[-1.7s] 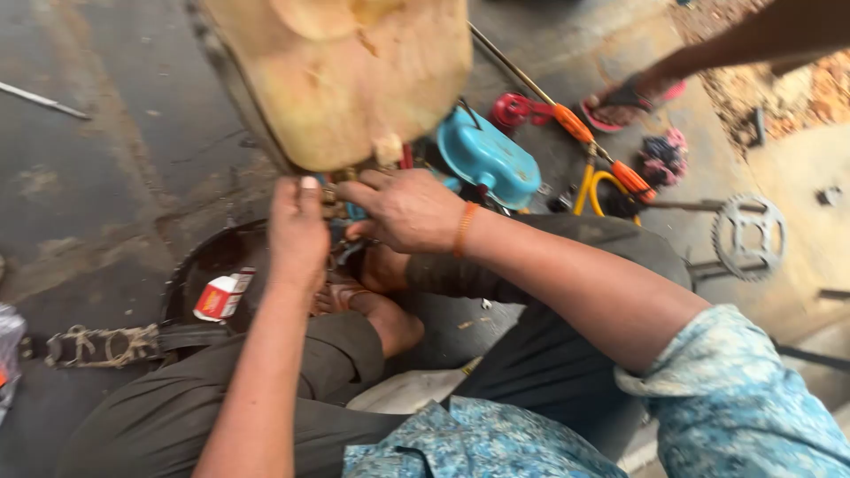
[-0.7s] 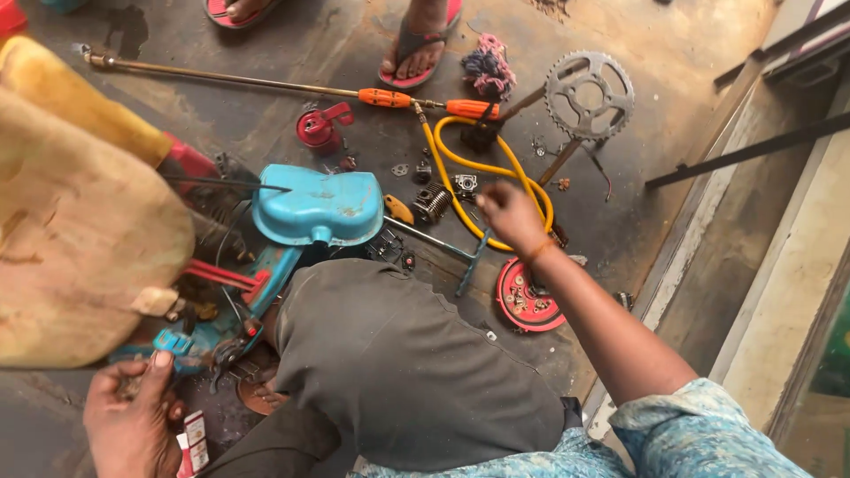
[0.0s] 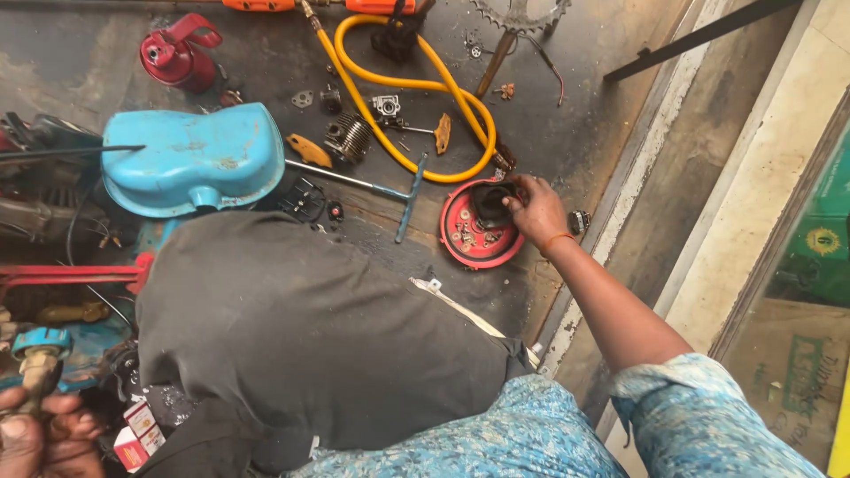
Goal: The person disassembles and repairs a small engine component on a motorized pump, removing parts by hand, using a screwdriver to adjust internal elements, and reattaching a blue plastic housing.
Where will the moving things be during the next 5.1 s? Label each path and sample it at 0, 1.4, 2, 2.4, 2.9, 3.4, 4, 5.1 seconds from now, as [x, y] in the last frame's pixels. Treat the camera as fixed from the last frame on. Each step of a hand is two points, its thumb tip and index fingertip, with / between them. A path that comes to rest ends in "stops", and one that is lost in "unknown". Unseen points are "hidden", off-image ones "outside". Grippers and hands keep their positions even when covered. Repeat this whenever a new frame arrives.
brass valve with blue knob: [40, 362] [41, 364] [38, 370] [45, 356] [47, 341] [39, 345] [2, 406] outside
black square plastic cover: [491, 203] [526, 160] stops
small metal nut: hidden [492, 222] [493, 220] [492, 180] [462, 190] [498, 212] hidden hidden
left hand: [12, 436]/[22, 412] [49, 436]/[56, 406] [41, 429]/[49, 409] [40, 421]/[78, 403] [41, 419]/[78, 408] [34, 419]/[65, 405] outside/[8, 386] [49, 450]/[30, 422]
right hand: [508, 201]/[513, 181] [504, 227]/[503, 222] [493, 215]/[501, 219] [487, 184]/[488, 192] [465, 185]/[461, 188] [502, 206]/[500, 208] [46, 293]/[31, 279] [45, 430]/[0, 413]

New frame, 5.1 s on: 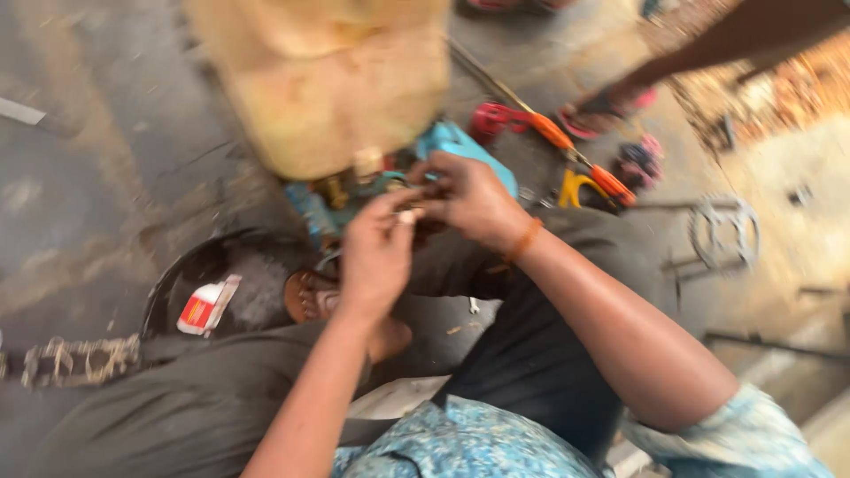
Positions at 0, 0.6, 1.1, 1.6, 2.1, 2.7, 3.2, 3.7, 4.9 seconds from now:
brass valve with blue knob: [396, 189] [348, 183] [394, 176] [394, 188] [372, 215] [354, 211] [348, 213] [360, 216] [369, 241]
left hand: [411, 216]/[414, 194] [324, 221]/[330, 205] [379, 208]/[387, 197] [393, 219]/[397, 200] [378, 245]/[383, 219] [371, 246]/[375, 208] [378, 243]/[375, 211] [367, 240]/[373, 227] [338, 254]/[335, 249]
right hand: [423, 204]/[422, 177] [635, 326]/[633, 320] [575, 347]/[577, 342] [666, 255]/[662, 245] [444, 209]/[429, 184] [386, 230]/[390, 221] [388, 225]/[391, 223] [386, 215]/[385, 214] [383, 202]/[375, 227]

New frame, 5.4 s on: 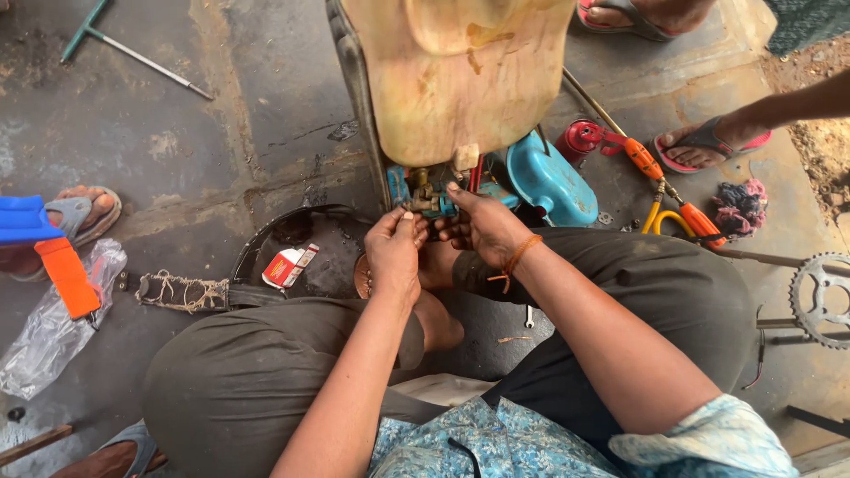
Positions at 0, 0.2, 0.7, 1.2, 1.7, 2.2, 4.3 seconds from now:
brass valve with blue knob: [430, 204] [439, 194] [450, 180] [443, 177] [432, 177] [431, 173] hidden
left hand: [408, 213]/[415, 207] [429, 205]/[433, 203] [439, 191]/[440, 165] [436, 187]/[435, 166] [452, 232]/[409, 186] [441, 212]/[415, 182] [393, 169]/[384, 157]
right hand: [449, 188]/[440, 206] [449, 190]/[443, 195] [445, 192]/[448, 172] [435, 179]/[440, 163] [422, 182]/[426, 170] [418, 180]/[422, 167] [688, 369]/[681, 342]

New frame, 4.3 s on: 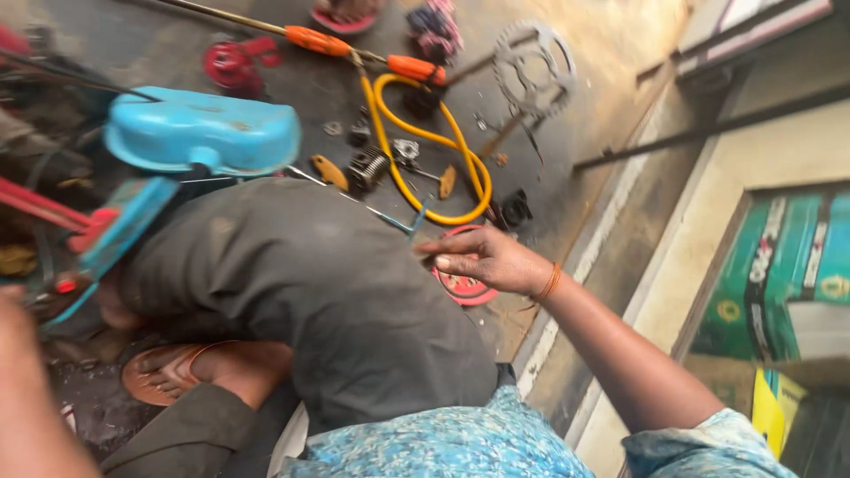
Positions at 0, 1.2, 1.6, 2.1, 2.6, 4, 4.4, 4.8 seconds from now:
brass valve with blue knob: hidden hidden outside outside outside outside [2, 288] [1, 291]
left hand: [56, 293]/[34, 290] outside outside outside outside [1, 312]/outside [30, 310]/outside [25, 318]/outside
right hand: [440, 269]/[428, 241] [450, 178]/[448, 171] [21, 311]/[12, 308] [23, 257]/[13, 256] [20, 254]/[18, 255] [126, 228]/[121, 238] [104, 220]/[103, 233] [87, 221]/[83, 236]

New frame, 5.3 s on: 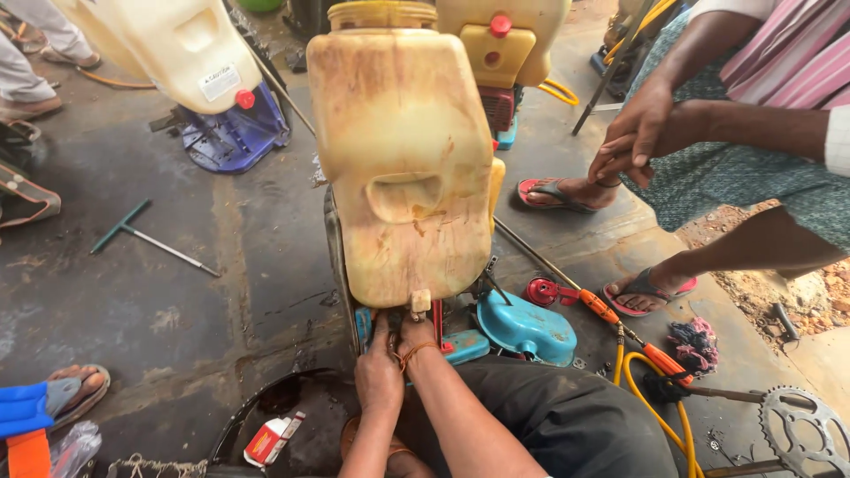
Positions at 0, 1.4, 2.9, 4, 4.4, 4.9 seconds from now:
brass valve with blue knob: [394, 323] [391, 329] hidden hidden hidden [434, 318]
left hand: [389, 344]/[382, 311] [383, 350]/[377, 313] [389, 338]/[379, 311] [420, 343]/[390, 317] [343, 350]/[390, 319] [300, 448]/[316, 407]
right hand: [407, 303]/[398, 307] [407, 305]/[400, 309] [413, 305]/[409, 308] [425, 308]/[419, 304] [439, 385]/[434, 345] outside

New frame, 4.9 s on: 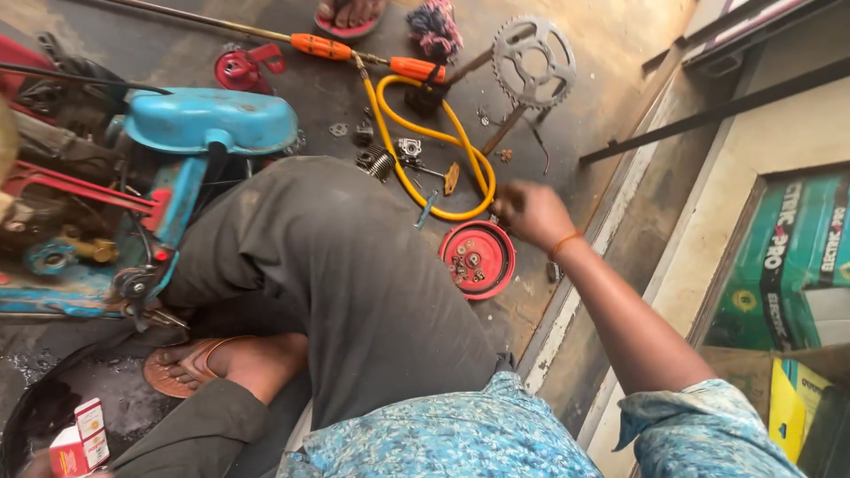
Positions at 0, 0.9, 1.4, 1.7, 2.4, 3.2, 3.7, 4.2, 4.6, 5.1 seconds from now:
small metal bolt: hidden [483, 246] [343, 311] [157, 398] [161, 374] hidden hidden hidden hidden hidden
left hand: [159, 454]/[151, 407] [245, 414]/[214, 421] [198, 378]/[154, 342] [167, 415]/[168, 389] [162, 385]/[146, 369] [101, 310]/[80, 308] [95, 315]/[80, 309] [105, 317]/[85, 305] [101, 322]/[68, 302] [108, 323]/[68, 312]
right hand: [504, 203]/[503, 195] [487, 248]/[484, 244] [269, 275]/[242, 258] [206, 420]/[152, 385] [246, 432]/[184, 379] [136, 245]/[139, 261] [131, 217]/[118, 253] [112, 223]/[80, 252] [119, 214]/[82, 258] [133, 215]/[105, 254]

